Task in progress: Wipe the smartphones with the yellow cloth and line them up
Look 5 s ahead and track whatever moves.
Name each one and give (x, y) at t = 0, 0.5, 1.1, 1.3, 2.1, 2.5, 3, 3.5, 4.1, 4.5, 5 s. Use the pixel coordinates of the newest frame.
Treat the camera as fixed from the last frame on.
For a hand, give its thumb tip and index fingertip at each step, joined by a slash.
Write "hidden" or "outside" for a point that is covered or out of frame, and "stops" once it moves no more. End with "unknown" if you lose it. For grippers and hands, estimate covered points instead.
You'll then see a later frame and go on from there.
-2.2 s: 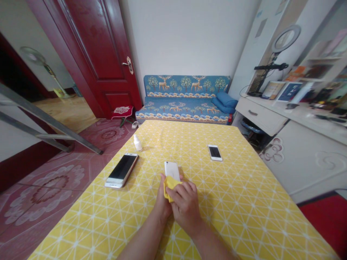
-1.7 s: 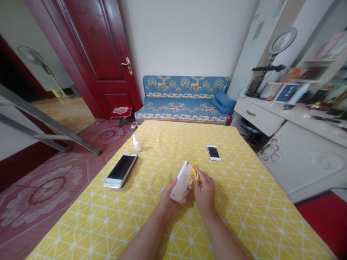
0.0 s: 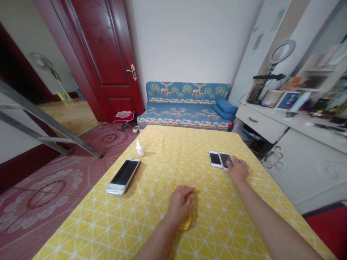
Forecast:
yellow cloth: (185, 223) (177, 208) (179, 195) (179, 195) (192, 188) (202, 184) (191, 179) (185, 184) (188, 180) (200, 180) (172, 198)
large white smartphone: (124, 174) (124, 174) (129, 170) (129, 171) (173, 177) (180, 182) (186, 190) (192, 194) (189, 198) (189, 196) (177, 183)
left hand: (193, 194)/(197, 190) (174, 182)/(176, 177) (132, 174)/(121, 160) (133, 175)/(119, 159) (174, 176)/(174, 176) (173, 177)/(186, 181) (181, 183)/(191, 187) (178, 184)/(195, 196) (179, 186)/(196, 199) (185, 188)/(196, 197) (170, 180)/(181, 190)
right hand: (228, 161)/(230, 157) (181, 216)/(174, 204) (181, 201)/(180, 199) (181, 201)/(180, 199) (194, 187)/(195, 183) (203, 186)/(205, 179) (193, 188)/(189, 179) (189, 194)/(183, 185) (192, 188)/(187, 178) (204, 181)/(200, 173) (177, 204)/(169, 198)

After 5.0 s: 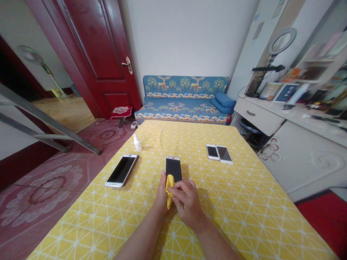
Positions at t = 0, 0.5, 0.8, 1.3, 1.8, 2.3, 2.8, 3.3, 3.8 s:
yellow cloth: (170, 188) (183, 179) (195, 177) (201, 175) (184, 180) (166, 191) (184, 185) (178, 213) (178, 213)
large white smartphone: (174, 175) (176, 175) (183, 188) (183, 192) (176, 183) (176, 176) (172, 177) (182, 176) (239, 155)
left hand: (168, 172)/(179, 182) (173, 173)/(177, 172) (183, 181)/(186, 175) (183, 190)/(194, 194) (172, 175)/(183, 177) (171, 175)/(179, 180) (172, 173)/(176, 170) (182, 178)/(179, 166) (189, 184)/(192, 178)
right hand: (175, 194)/(167, 189) (187, 186)/(181, 177) (198, 183)/(196, 173) (204, 178)/(202, 170) (187, 186)/(182, 178) (171, 197)/(164, 186) (188, 183)/(185, 184) (188, 180)/(187, 174) (246, 159)/(245, 159)

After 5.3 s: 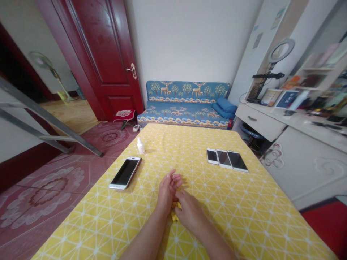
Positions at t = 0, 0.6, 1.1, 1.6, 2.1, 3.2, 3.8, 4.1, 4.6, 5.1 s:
yellow cloth: (175, 212) (180, 191) (180, 190) (196, 180) (191, 180) (190, 175) (182, 178) (198, 168) (187, 177) (172, 190)
pink-backed smartphone: (125, 173) (128, 169) (132, 163) (179, 178) (181, 178) (185, 197) (185, 186) (188, 193) (179, 189) hidden
left hand: (171, 174)/(175, 171) (133, 172)/(119, 164) (143, 167)/(123, 156) (178, 178)/(180, 172) (174, 177)/(180, 176) (184, 183)/(193, 192) (175, 179)/(190, 185) (187, 190)/(195, 182) (179, 178)/(187, 182) unknown
right hand: (179, 207)/(172, 200) (182, 192)/(181, 190) (182, 191)/(181, 189) (199, 179)/(198, 178) (194, 182)/(193, 177) (193, 184)/(188, 174) (184, 187)/(179, 178) (202, 175)/(199, 166) (188, 185)/(185, 173) (175, 199)/(169, 192)

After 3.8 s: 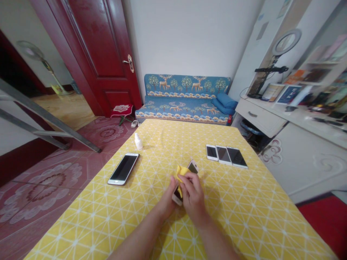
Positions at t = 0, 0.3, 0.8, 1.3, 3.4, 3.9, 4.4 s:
yellow cloth: (182, 176) (198, 165) (186, 175) (171, 187) (167, 193) (179, 207) (179, 207)
pink-backed smartphone: (185, 183) (187, 190) (179, 186) hidden (159, 181) (172, 175) (206, 176)
left hand: (174, 176)/(189, 182) (186, 187)/(195, 179) (178, 175)/(186, 179) unknown
right hand: (183, 184)/(178, 175) (202, 172)/(199, 163) (188, 182)/(184, 170) (174, 196)/(167, 190) (174, 203)/(166, 198) (180, 187)/(179, 178) (214, 183)/(213, 177)

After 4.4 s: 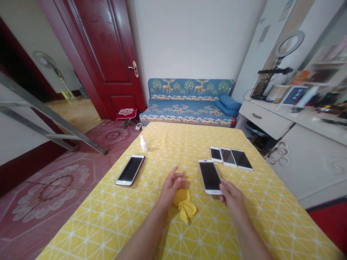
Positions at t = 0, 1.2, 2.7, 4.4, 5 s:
yellow cloth: (185, 205) (185, 205) (182, 193) (193, 177) (209, 171)
pink-backed smartphone: (210, 177) (249, 181) (254, 183) stops
smartphone in red-brown case: (130, 170) (130, 170) hidden (193, 175) (201, 189)
left hand: (180, 178)/(177, 165) (185, 179)/(187, 174) unknown
right hand: (218, 184)/(217, 179) (246, 187)/(250, 181) (181, 192)/(181, 192) (191, 186)/(188, 179) (211, 174)/(208, 165)

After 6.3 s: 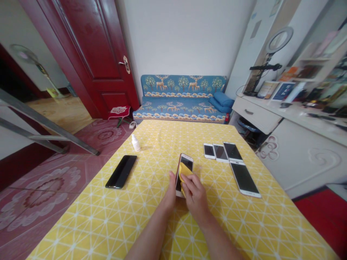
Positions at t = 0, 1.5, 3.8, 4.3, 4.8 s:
yellow cloth: (184, 173) (185, 181) (169, 187) (181, 181) (184, 210)
smartphone in red-brown case: (184, 175) (179, 172) (178, 176) (168, 174) (187, 175)
left hand: (173, 173)/(186, 174) (176, 172)/(181, 172) (172, 173)/(185, 173) (162, 169)/(173, 163) (184, 179)/(178, 164)
right hand: (186, 184)/(180, 174) (190, 188)/(185, 180) (173, 200)/(164, 191) (188, 189)/(183, 186) (184, 186)/(194, 168)

